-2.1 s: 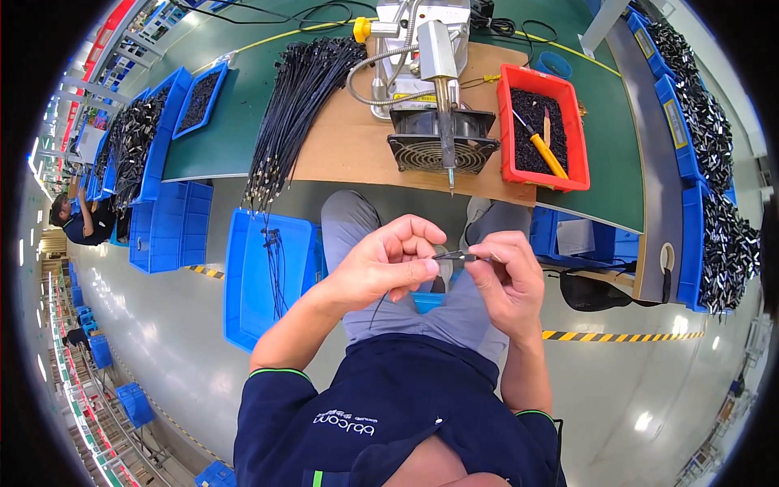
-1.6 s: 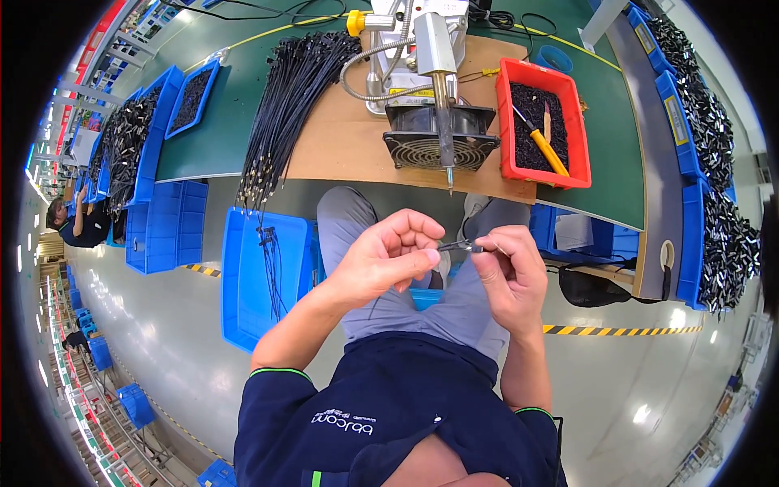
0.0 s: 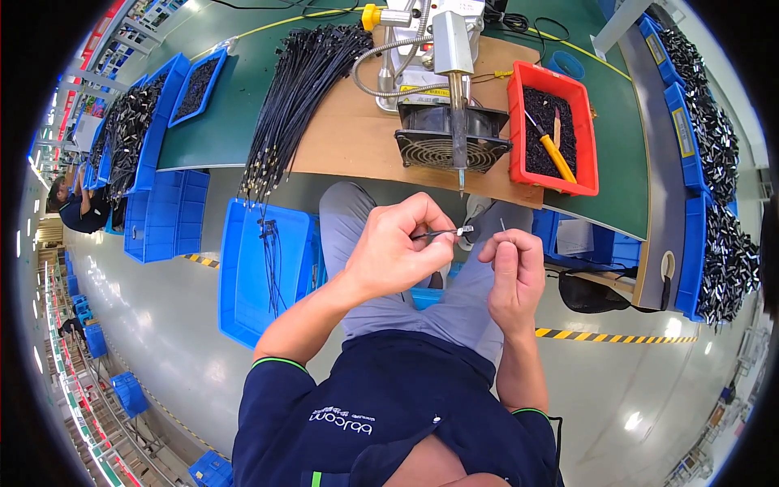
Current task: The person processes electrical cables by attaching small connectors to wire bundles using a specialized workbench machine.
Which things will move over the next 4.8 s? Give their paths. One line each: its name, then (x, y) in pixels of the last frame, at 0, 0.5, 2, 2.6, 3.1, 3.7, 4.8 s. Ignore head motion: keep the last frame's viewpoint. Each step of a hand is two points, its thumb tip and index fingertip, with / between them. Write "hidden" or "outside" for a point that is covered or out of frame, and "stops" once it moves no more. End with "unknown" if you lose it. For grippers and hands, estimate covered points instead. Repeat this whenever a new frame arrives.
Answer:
thin black cable with connector: (433, 234) (435, 222) (439, 197) (439, 197) (440, 210) (399, 253) hidden
thin silver solder wire: (503, 226) (467, 232) (466, 207) (467, 210) (465, 224) (442, 241) (419, 290)
left hand: (443, 241)/(437, 234) (443, 231)/(434, 222) (445, 209)/(431, 197) (443, 207)/(430, 197) (442, 220)/(431, 211) (414, 259)/(409, 257) (408, 297)/(414, 295)
right hand: (490, 249)/(490, 238) (468, 244)/(469, 236) (466, 219)/(470, 213) (466, 221)/(469, 216) (467, 234)/(471, 230) (433, 254)/(434, 245) (420, 299)/(417, 307)

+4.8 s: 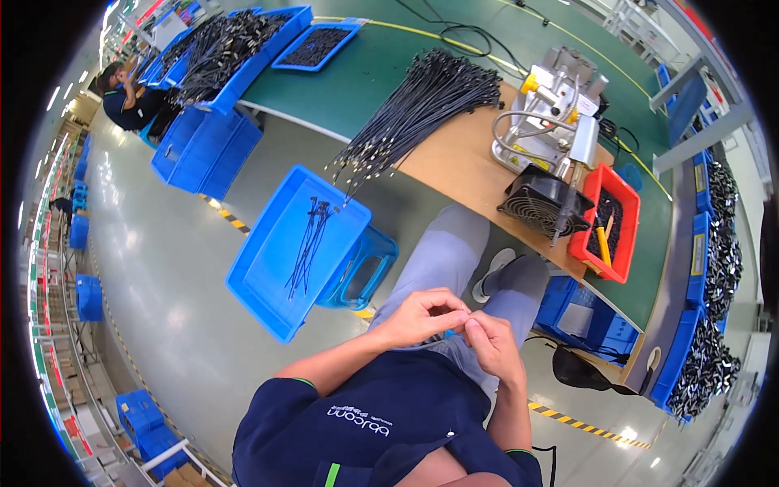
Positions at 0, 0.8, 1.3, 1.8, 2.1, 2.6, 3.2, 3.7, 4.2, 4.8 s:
thin black cable with connector: hidden hidden hidden hidden hidden (458, 60) (513, 300) (509, 307) (513, 306) (514, 298)
thin silver solder wire: (467, 317) (469, 315) (478, 300) (481, 282) (485, 283) (488, 291) (541, 277) (546, 288) (550, 296) (553, 302)
left hand: (458, 319)/(463, 319) (447, 293)/(442, 294) (461, 259)/(459, 257) (472, 84)/(466, 85) (483, 84)/(473, 82) (486, 33)/(480, 40) (501, 293)/(507, 278) (503, 308)/(507, 286) (504, 293)/(503, 283) (501, 301)/(503, 284)
right hand: (466, 324)/(458, 331) (484, 339)/(478, 346) (478, 312)/(477, 310) (480, 297)/(478, 297) (485, 299)/(483, 298) (488, 306)/(486, 303) (529, 303)/(535, 285) (515, 319)/(514, 303) (519, 313)/(524, 299) (516, 309)/(521, 298)

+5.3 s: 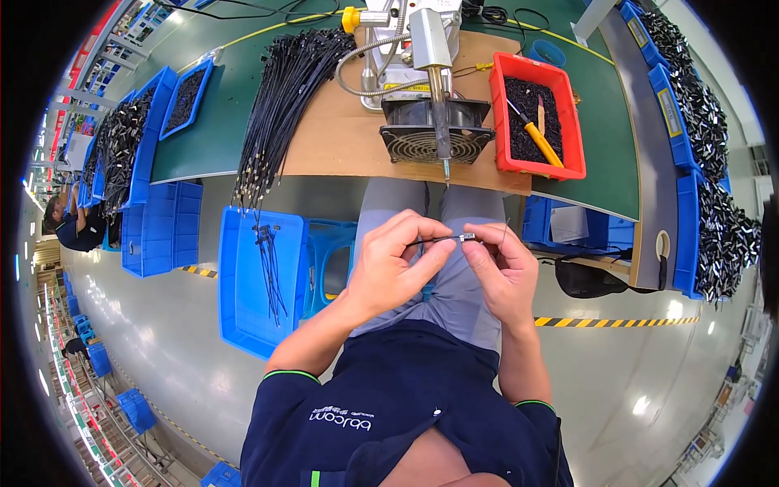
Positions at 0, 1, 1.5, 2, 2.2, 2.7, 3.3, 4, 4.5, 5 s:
thin black cable with connector: (433, 240) (425, 230) (425, 219) (425, 207) (426, 200) (426, 189) (425, 189) (425, 196) (422, 218) (354, 245)
thin silver solder wire: (504, 233) (485, 207) (460, 228) (458, 215) (459, 208) (457, 198) (454, 196) (453, 209) (471, 201) (434, 234)
left hand: (442, 248)/(441, 234) (434, 235)/(432, 231) (434, 227)/(428, 219) (430, 215)/(427, 207) (430, 207)/(427, 200) (432, 199)/(420, 190) (433, 199)/(421, 189) (433, 206)/(422, 199) (437, 221)/(433, 220) (354, 249)/(350, 249)
right hand: (461, 249)/(462, 228) (484, 236)/(478, 223) (461, 239)/(471, 237) (459, 225)/(469, 226) (461, 219)/(470, 220) (460, 210)/(469, 211) (457, 208)/(467, 209) (455, 221)/(464, 220) (463, 229)/(464, 217) (437, 247)/(437, 244)

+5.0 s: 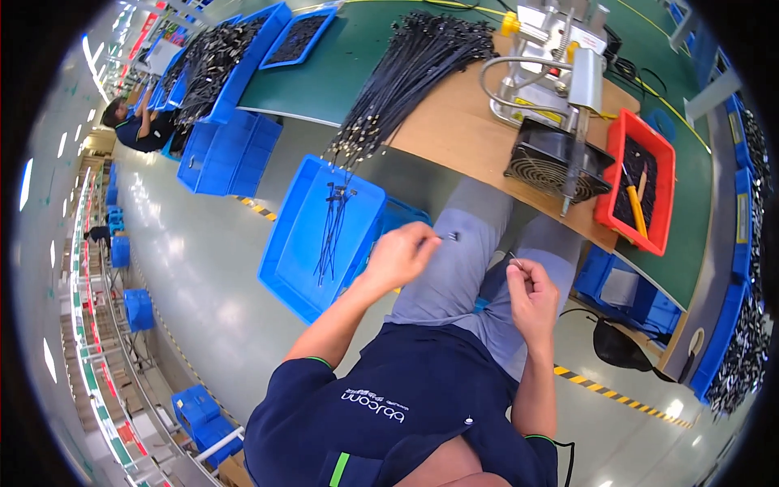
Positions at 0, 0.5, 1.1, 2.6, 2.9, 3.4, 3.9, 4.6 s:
thin black cable with connector: hidden hidden hidden (531, 288) (519, 273) (528, 269) (524, 265) (526, 246)
thin silver solder wire: (511, 256) (515, 248) (532, 263) (553, 292) (563, 281) (567, 278) (573, 273) (549, 267)
left hand: (431, 243)/(426, 242) (304, 181)/(304, 175) (418, 44)/(414, 44) (515, 292)/(529, 254) (522, 286)/(525, 269) (530, 279)/(528, 270) (525, 275)/(521, 270) (527, 257)/(522, 246)
right hand: (510, 269)/(510, 267) (519, 258)/(513, 255) (536, 268)/(527, 267) (524, 302)/(540, 285) (538, 289)/(549, 276) (546, 286)/(556, 271) (561, 285)/(565, 276) (544, 274)/(551, 275)

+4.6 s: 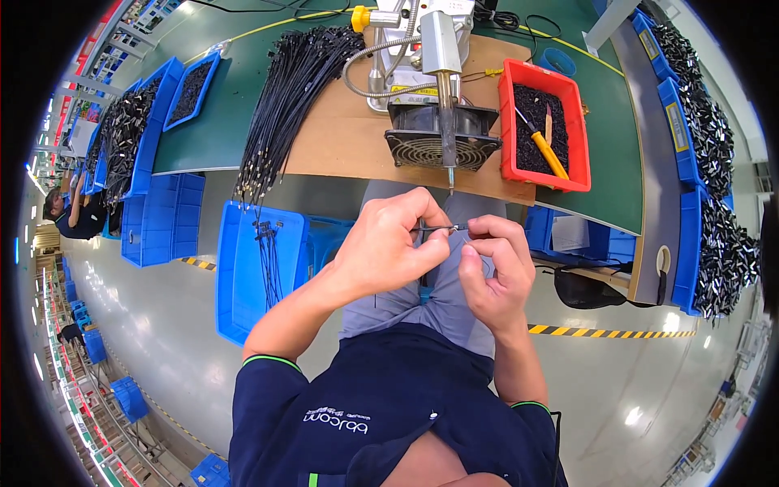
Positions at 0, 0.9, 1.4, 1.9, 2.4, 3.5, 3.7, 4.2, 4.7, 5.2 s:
thin black cable with connector: (428, 229) (426, 196) (426, 196) (426, 198) (424, 212) (275, 254) (276, 270) stops
thin silver solder wire: (465, 241) (459, 208) (456, 206) (456, 211) (453, 226) (431, 225) (418, 228) (434, 231) (456, 228) (458, 230)
left hand: (437, 238)/(429, 229) (432, 207)/(420, 196) (431, 207)/(419, 197) (432, 209)/(420, 197) (426, 219)/(421, 210) (270, 254)/(269, 247) (236, 241)/(236, 234) (289, 94)/(289, 93) (307, 56)/(302, 56) (306, 51)/(301, 58)
right hand: (462, 250)/(469, 249) (458, 219)/(467, 219) (457, 219)/(462, 217) (456, 222)/(463, 222) (454, 237)/(459, 235) (431, 240)/(431, 234) (426, 238)/(418, 237) (441, 245)/(434, 243) (459, 237)/(452, 236) (461, 242)/(454, 240)

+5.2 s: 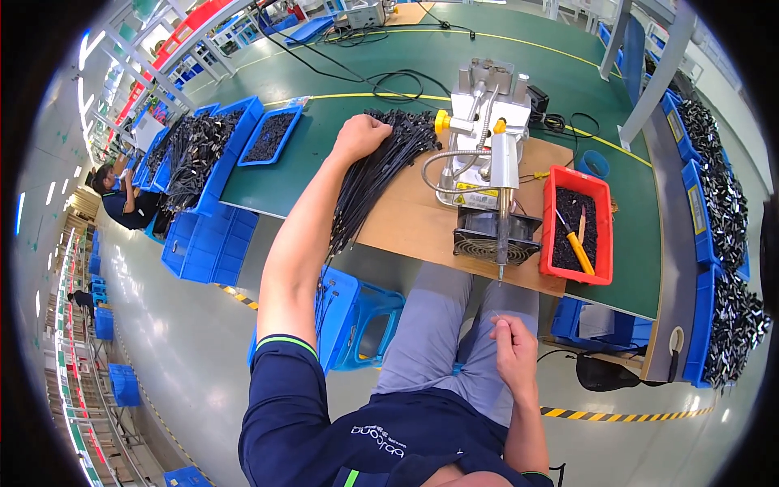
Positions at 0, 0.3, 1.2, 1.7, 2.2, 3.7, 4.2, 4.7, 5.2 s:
thin black cable with connector: hidden (359, 161) (335, 258) (444, 331) (471, 324) (471, 313) (472, 307) (474, 300) (477, 285)
thin silver solder wire: (497, 314) (490, 318) (499, 319) (508, 319) (519, 320) (509, 322) (501, 319) (499, 309) (500, 295)
left hand: (384, 132)/(378, 136) (379, 122)/(381, 122) (348, 214)/(358, 203) (427, 331)/(440, 326) (478, 333)/(480, 320) (473, 320)/(473, 314) (477, 314)/(473, 308) (481, 309)/(475, 301) (484, 294)/(476, 285)
right hand: (498, 324)/(492, 322) (493, 329)/(487, 326) (497, 335)/(492, 323) (481, 343)/(490, 323) (494, 338)/(499, 325) (505, 336)/(509, 330) (496, 326)/(503, 325) (495, 318)/(504, 317) (497, 304)/(506, 305)

